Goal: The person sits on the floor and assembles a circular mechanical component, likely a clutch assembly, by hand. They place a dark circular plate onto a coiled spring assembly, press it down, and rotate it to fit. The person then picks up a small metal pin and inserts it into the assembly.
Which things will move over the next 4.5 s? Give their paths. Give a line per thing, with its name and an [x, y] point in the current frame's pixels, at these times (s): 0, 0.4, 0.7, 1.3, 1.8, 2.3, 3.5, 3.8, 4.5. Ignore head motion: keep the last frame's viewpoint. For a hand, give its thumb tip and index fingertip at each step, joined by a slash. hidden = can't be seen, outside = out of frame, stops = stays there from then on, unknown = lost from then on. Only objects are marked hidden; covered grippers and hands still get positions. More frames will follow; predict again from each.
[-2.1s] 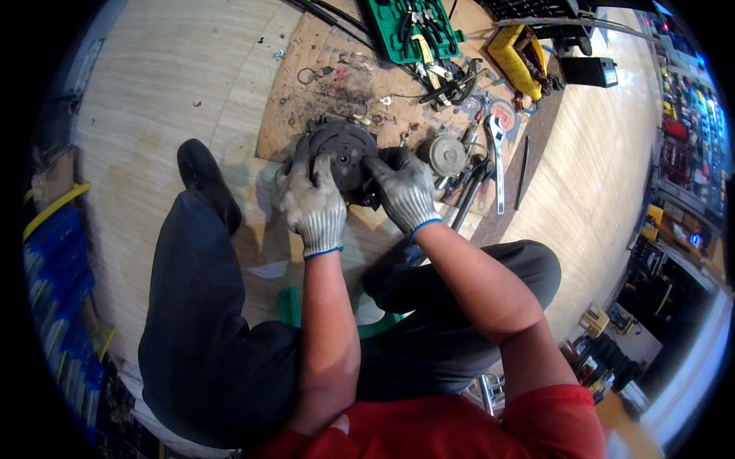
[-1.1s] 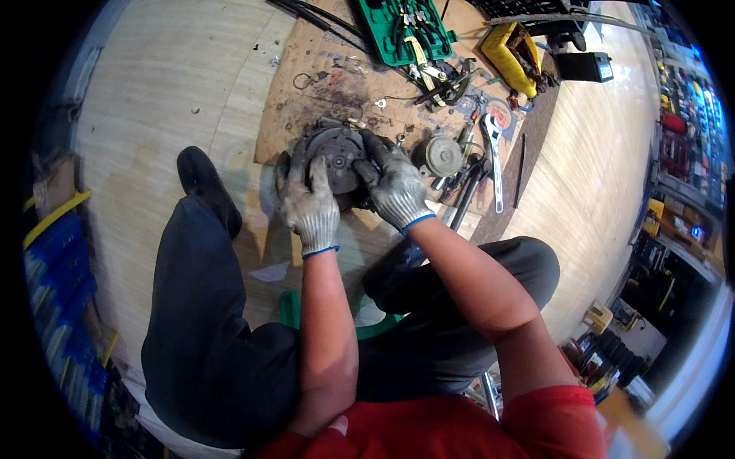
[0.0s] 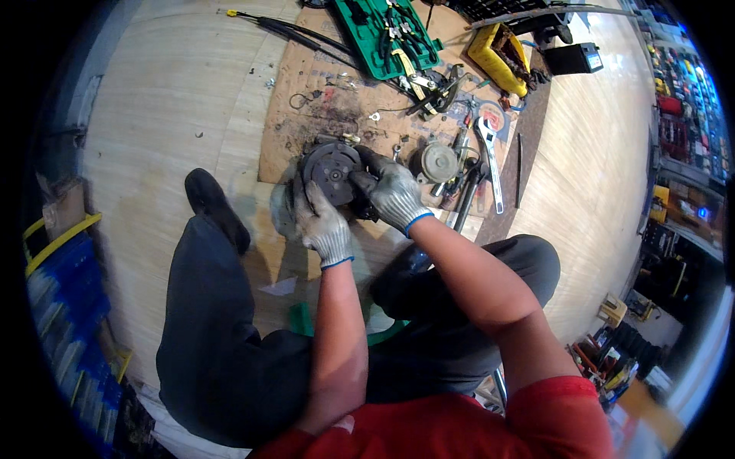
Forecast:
left hand: [314, 180]/[300, 175] [318, 182]/[298, 169] [319, 173]/[300, 159] [311, 180]/[292, 182] [309, 175]/[288, 194] [314, 174]/[292, 185] [311, 174]/[298, 164] stops
right hand: [353, 173]/[363, 150] [355, 171]/[361, 154] [356, 171]/[371, 169] [358, 167]/[367, 154] [355, 166]/[371, 164] [360, 165]/[379, 158] [344, 180]/[360, 144] stops

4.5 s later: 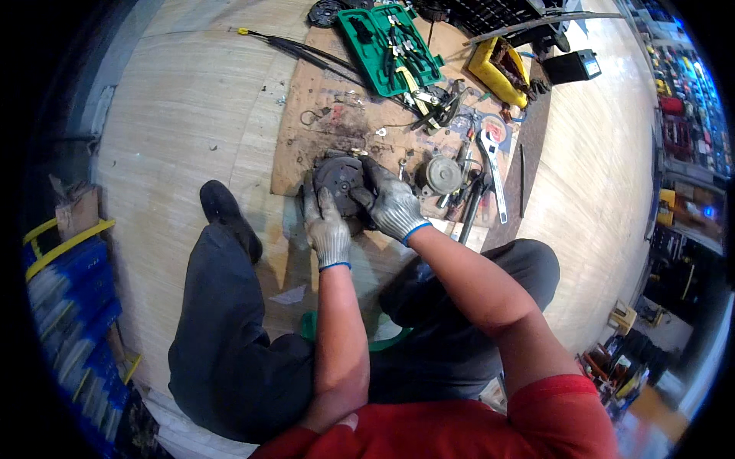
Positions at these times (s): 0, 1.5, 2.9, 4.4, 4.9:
left hand: [323, 186]/[310, 176] [327, 189]/[308, 176] [325, 180]/[300, 179] [287, 146]/[279, 145] [230, 141]/[237, 140]

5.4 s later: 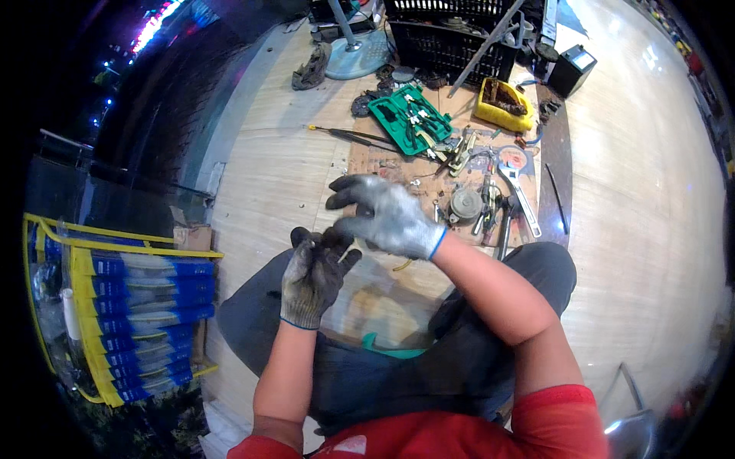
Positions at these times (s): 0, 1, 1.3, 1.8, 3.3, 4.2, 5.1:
small metal nut: hidden [347, 252] [347, 254] [350, 251] hidden [373, 250] hidden
left hand: [304, 243]/[320, 233] [335, 246]/[360, 233] [334, 247]/[357, 233] [340, 248]/[356, 240] [374, 257]/[387, 259] [374, 254]/[386, 261] [258, 168]/[254, 150]
right hand: [342, 223]/[339, 204] [355, 262]/[347, 248] [354, 261]/[345, 246] [354, 260]/[351, 249] [378, 273]/[372, 256] [375, 265]/[373, 251] [389, 207]/[389, 196]

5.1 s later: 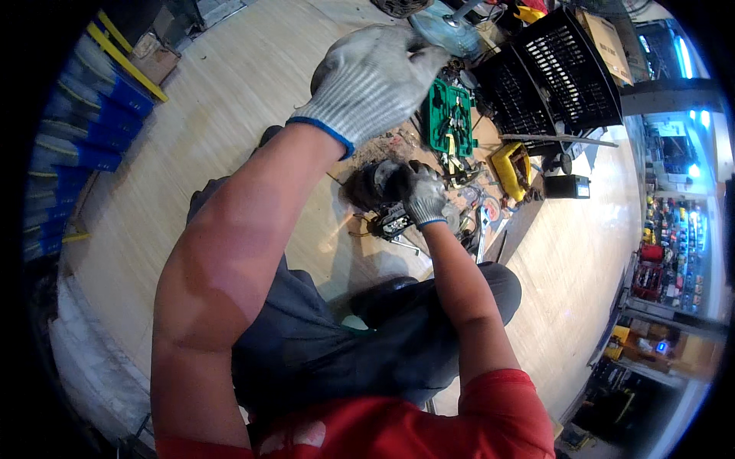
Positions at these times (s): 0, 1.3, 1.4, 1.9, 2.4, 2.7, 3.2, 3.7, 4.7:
left hand: [415, 67]/[423, 46] [427, 89]/[445, 64] [423, 92]/[444, 69] [400, 85]/[433, 65] [409, 92]/[440, 74] [406, 92]/[438, 74] [412, 95]/[442, 76] [404, 87]/[438, 72] [415, 92]/[446, 78]

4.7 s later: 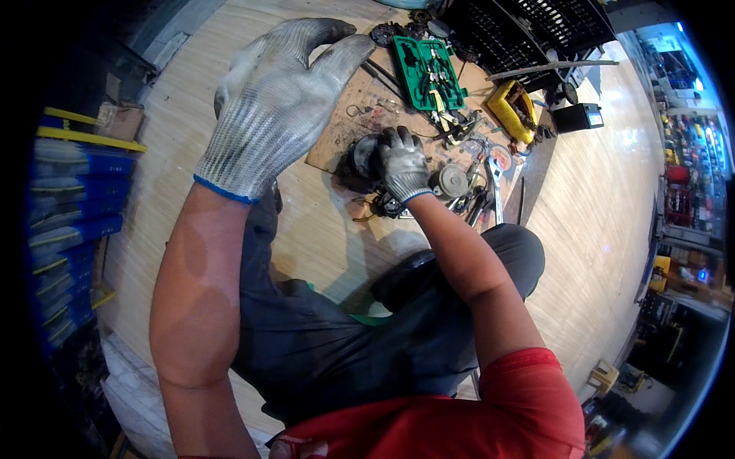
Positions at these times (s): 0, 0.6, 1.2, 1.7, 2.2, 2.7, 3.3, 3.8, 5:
small metal nut: hidden hidden hidden hidden hidden hidden [429, 127] [427, 128] [388, 112]
left hand: [328, 68]/[358, 37] [326, 70]/[361, 39] [317, 67]/[343, 34] [312, 65]/[336, 32] [325, 66]/[350, 29] [335, 68]/[345, 38] [332, 54]/[340, 28] [351, 69]/[340, 47] [382, 98]/[387, 106]
right hand: [381, 156]/[386, 144] [383, 156]/[383, 146] [380, 155]/[386, 142] [396, 147]/[399, 141] [389, 155]/[391, 143] [396, 145]/[398, 138] [439, 133]/[419, 122] [437, 132]/[408, 120] [402, 133]/[392, 111]

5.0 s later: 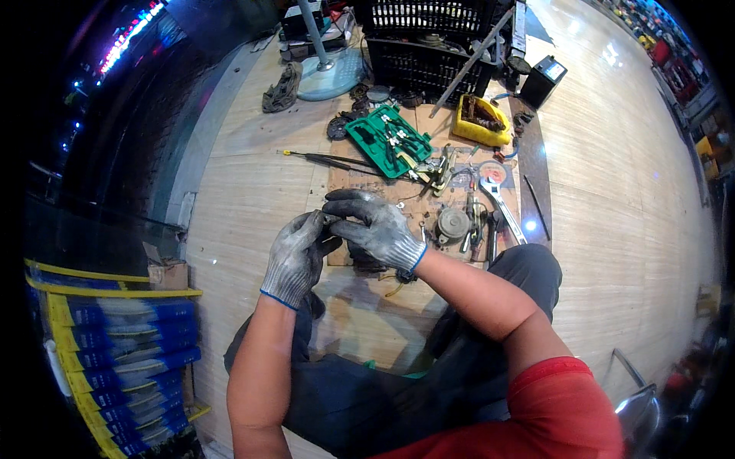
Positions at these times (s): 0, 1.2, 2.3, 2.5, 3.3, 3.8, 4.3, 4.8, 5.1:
left hand: [315, 214]/[327, 214] [317, 216]/[332, 216] [325, 218]/[331, 220] [330, 218]/[335, 221] [258, 209]/[257, 185] [254, 218]/[259, 194] [260, 219]/[264, 188] [262, 200]/[264, 196] [258, 204]/[261, 198]
right hand: [338, 232]/[325, 220] [331, 234]/[331, 214] [335, 234]/[338, 217] [339, 233]/[342, 215] [381, 242]/[380, 231] [379, 239]/[375, 229] [375, 239]/[374, 229] [377, 240]/[375, 227] [377, 234]/[376, 221]

